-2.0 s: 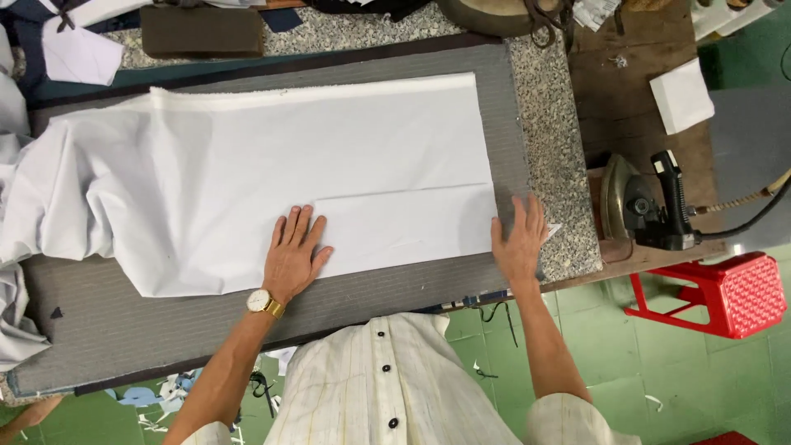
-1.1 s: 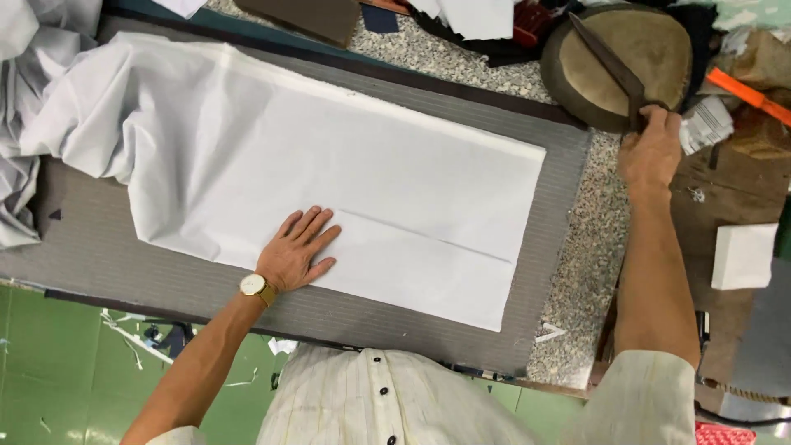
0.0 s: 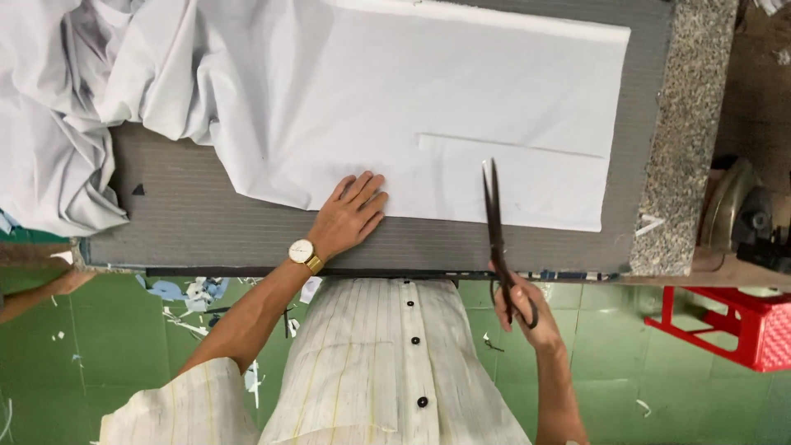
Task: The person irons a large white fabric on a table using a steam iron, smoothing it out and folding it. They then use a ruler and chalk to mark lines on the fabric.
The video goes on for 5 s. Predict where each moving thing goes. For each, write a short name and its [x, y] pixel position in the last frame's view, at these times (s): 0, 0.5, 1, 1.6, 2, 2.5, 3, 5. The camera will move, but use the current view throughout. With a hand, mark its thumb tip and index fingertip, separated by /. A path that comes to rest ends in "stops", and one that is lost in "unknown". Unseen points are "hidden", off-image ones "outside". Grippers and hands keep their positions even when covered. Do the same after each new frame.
large dark tailor's scissors: [497, 245] [408, 295] [407, 273] [419, 281] [563, 301] [671, 119] [674, 88] hidden
left hand: [385, 214]/[388, 196] [381, 216]/[383, 203] [383, 218]/[385, 204] [386, 217]/[387, 203] [388, 217]/[390, 205] [391, 218]/[390, 204] [430, 6]/outside [301, 147]/[287, 146]
right hand: [515, 281]/[489, 290] [413, 336]/[412, 313] [400, 307]/[409, 286] [416, 320]/[420, 297] [568, 350]/[552, 318] [638, 149]/[663, 147] [646, 147]/[664, 129] unknown

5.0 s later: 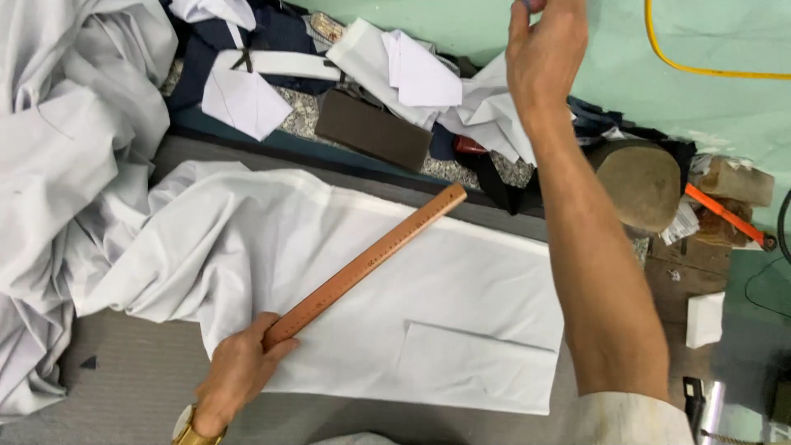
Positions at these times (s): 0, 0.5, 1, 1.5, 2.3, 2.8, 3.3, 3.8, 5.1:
wooden ruler: [352, 274] [386, 311] [410, 320] [410, 329] [412, 334] [413, 335] [410, 334] [407, 326] [407, 328]
blue tailor's chalk: hidden [478, 354] [464, 411] stops
left hand: [296, 341]/[279, 333] [357, 375]/[362, 368] [392, 393]/[385, 365] [395, 393]/[392, 355] [398, 397]/[393, 356] [398, 398]/[394, 359] [396, 395]/[392, 357] stops

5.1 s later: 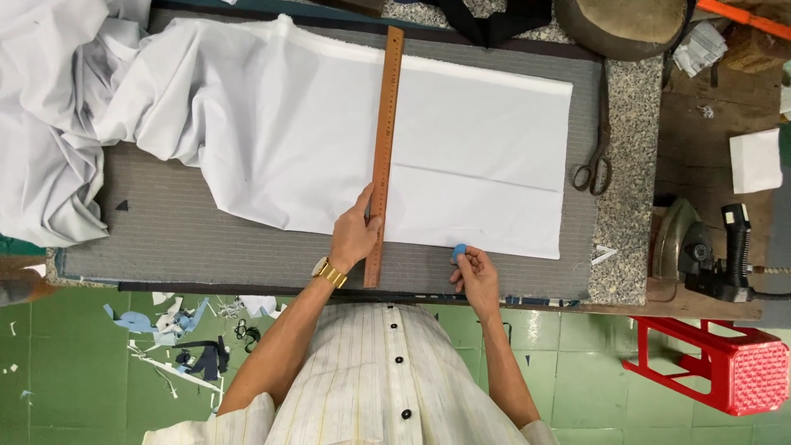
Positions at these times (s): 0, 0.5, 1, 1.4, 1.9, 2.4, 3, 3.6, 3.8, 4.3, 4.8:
blue tailor's chalk: [459, 252] [458, 251] [459, 251] [459, 251] [452, 163] [435, 103] [416, 78] [409, 65] [406, 79] [395, 165] [404, 259]
right hand: [460, 256]/[459, 251] [460, 256]/[458, 251] [460, 257]/[457, 252] [460, 257]/[458, 252] [455, 166]/[453, 162] [438, 102]/[435, 99] [420, 87]/[423, 73] [410, 71]/[414, 63] [405, 87]/[409, 79] [391, 173]/[396, 164] [407, 267]/[411, 251]

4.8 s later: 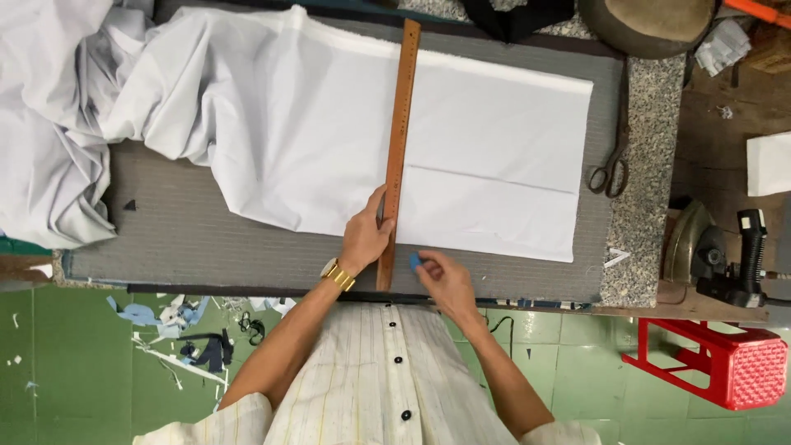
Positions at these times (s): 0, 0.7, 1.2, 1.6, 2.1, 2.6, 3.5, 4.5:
wooden ruler: [397, 156] [430, 140] [481, 195] [423, 210] [440, 109] [446, 103] [551, 178] [579, 192]
blue tailor's chalk: [415, 262] [495, 293] [601, 285] [566, 258] [523, 268] [526, 272] [574, 276] [579, 270]
left hand: [390, 224]/[384, 188] [422, 233]/[424, 219] [487, 267]/[482, 256] [435, 284]/[431, 276] [417, 197]/[412, 185] [415, 175]/[413, 171] [536, 229]/[533, 227] [567, 245]/[566, 210]
right hand: [419, 270]/[422, 254] [501, 303]/[501, 294] [608, 292]/[605, 282] [574, 264]/[570, 254] [532, 272]/[526, 264] [533, 277]/[529, 269] [582, 282]/[575, 273] [586, 276]/[578, 267]

